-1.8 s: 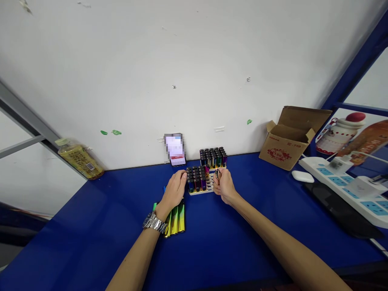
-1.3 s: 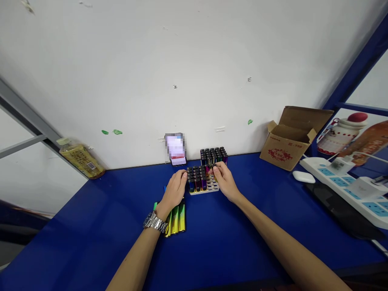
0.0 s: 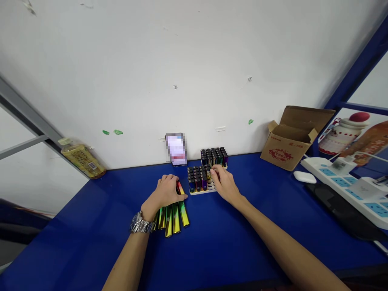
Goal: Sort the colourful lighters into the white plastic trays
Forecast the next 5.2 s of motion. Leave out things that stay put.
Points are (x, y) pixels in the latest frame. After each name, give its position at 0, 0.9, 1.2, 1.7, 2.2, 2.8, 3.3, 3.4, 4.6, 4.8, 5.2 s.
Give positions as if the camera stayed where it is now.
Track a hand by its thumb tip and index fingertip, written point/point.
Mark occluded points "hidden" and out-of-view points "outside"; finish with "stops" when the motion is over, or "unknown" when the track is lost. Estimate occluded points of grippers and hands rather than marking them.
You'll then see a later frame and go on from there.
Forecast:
red and gold lighter: (181, 189) (189, 176) (210, 174) (222, 176) (222, 176) (222, 175) (221, 174) (220, 174) (200, 176) stops
left hand: (187, 193)/(180, 184) (195, 184)/(182, 159) (207, 192)/(202, 170) (184, 172)/(187, 169) (186, 173)/(189, 171) (186, 173)/(189, 171) (187, 173)/(189, 171) (187, 173)/(189, 171) (167, 173)/(165, 178) (172, 181)/(165, 187) (177, 185)/(172, 184)
right hand: (213, 171)/(210, 171) (205, 180)/(201, 183) (209, 175)/(208, 181) (222, 162)/(221, 181) (221, 166)/(225, 181) (222, 167)/(224, 180) (223, 163)/(222, 180) (222, 162)/(218, 178) (212, 184)/(208, 161) (212, 191)/(209, 161) (203, 191)/(206, 162)

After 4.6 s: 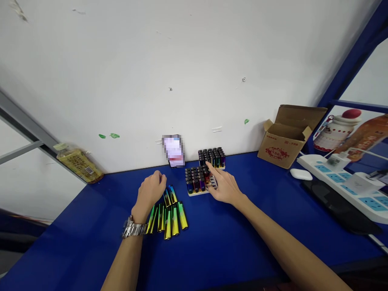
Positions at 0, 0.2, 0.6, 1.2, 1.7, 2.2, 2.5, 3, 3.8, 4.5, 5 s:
white plastic lighter tray: (202, 185) (202, 185) (195, 184) stops
blue and gold lighter: (173, 194) (173, 194) (174, 193) (170, 183) (183, 180) (206, 181) (212, 181) (212, 182) (212, 181) (208, 180) (200, 181)
left hand: (165, 174)/(163, 180) (170, 183)/(164, 189) (176, 187)/(171, 186) (170, 182)/(166, 186) (185, 178)/(182, 179) (183, 171)/(185, 166) (180, 171)/(180, 163) stops
right hand: (210, 185)/(206, 161) (211, 192)/(207, 162) (202, 191)/(204, 163) (203, 190)/(202, 165) (193, 194)/(193, 187) (204, 186)/(200, 183) (209, 171)/(210, 186) (212, 175)/(213, 188) (212, 177)/(212, 187) (207, 172)/(203, 177) (203, 178)/(199, 178)

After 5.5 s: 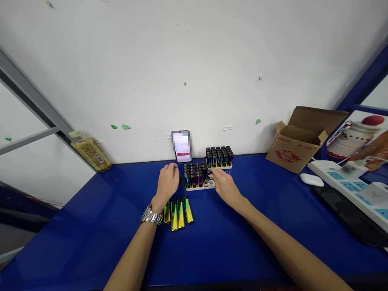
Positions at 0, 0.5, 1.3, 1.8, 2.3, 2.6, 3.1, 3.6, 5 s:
blue and gold lighter: (173, 179) (176, 174) (204, 180) (216, 174) (220, 178) (221, 180) (221, 179) (219, 179) (206, 179)
left hand: (177, 167)/(180, 166) (176, 175)/(173, 175) (211, 184)/(203, 182) (184, 165)/(186, 169) (182, 165)/(185, 168) (183, 165)/(185, 170) (183, 165)/(186, 171) (184, 166)/(186, 171) (176, 187)/(173, 181)
right hand: (212, 174)/(205, 174) (212, 173)/(209, 175) (204, 190)/(209, 191) (215, 176)/(213, 180) unknown

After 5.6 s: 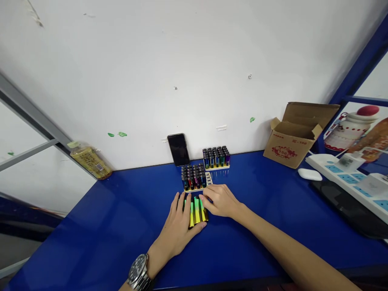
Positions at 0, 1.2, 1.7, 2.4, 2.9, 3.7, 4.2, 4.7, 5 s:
green and yellow lighter: (203, 210) (205, 209) (205, 197) (217, 180) (217, 181) (216, 182) (213, 170) (209, 169) (206, 170)
left hand: (201, 222)/(191, 194) (172, 170)/(175, 174) (175, 176)/(178, 182) (180, 181)/(183, 184) (180, 181)/(182, 185) (180, 182)/(182, 185) (179, 181)/(178, 187) stops
right hand: (202, 194)/(207, 200) (204, 200)/(212, 204) (209, 200)/(210, 201) (216, 170)/(216, 183) (217, 175)/(217, 186) (216, 176)/(216, 188) (212, 165)/(213, 169) (211, 164)/(208, 163) (208, 165)/(208, 172)

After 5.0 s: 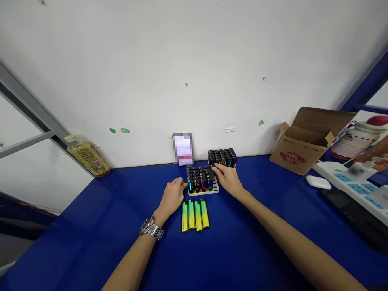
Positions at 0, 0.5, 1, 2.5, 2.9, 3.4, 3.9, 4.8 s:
green and yellow lighter: (205, 214) (205, 214) (210, 200) (224, 182) (223, 182) (223, 182) (219, 175) (215, 174)
right hand: (215, 168)/(214, 175) (204, 205)/(212, 209) (211, 203)/(214, 204) (222, 177)/(223, 188) (222, 177)/(223, 188) (222, 173)/(221, 185) (222, 169)/(218, 169) (217, 171)/(218, 171)

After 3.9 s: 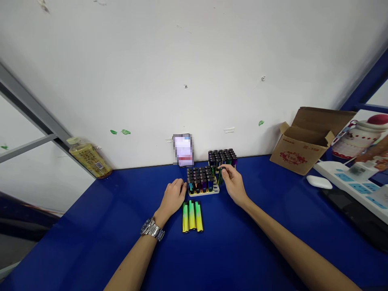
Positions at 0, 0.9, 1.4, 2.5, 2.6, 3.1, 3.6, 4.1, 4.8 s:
green and yellow lighter: (199, 217) (199, 217) (201, 219) (227, 184) (227, 183) (225, 183) (224, 184) (224, 183) (218, 177)
right hand: (222, 169)/(218, 169) (217, 171)/(218, 172) (200, 209)/(206, 208) (226, 173)/(226, 188) (227, 175)/(227, 188) (224, 179)/(225, 189) (223, 178)/(225, 189) (223, 174)/(223, 188) (218, 176)/(215, 174)

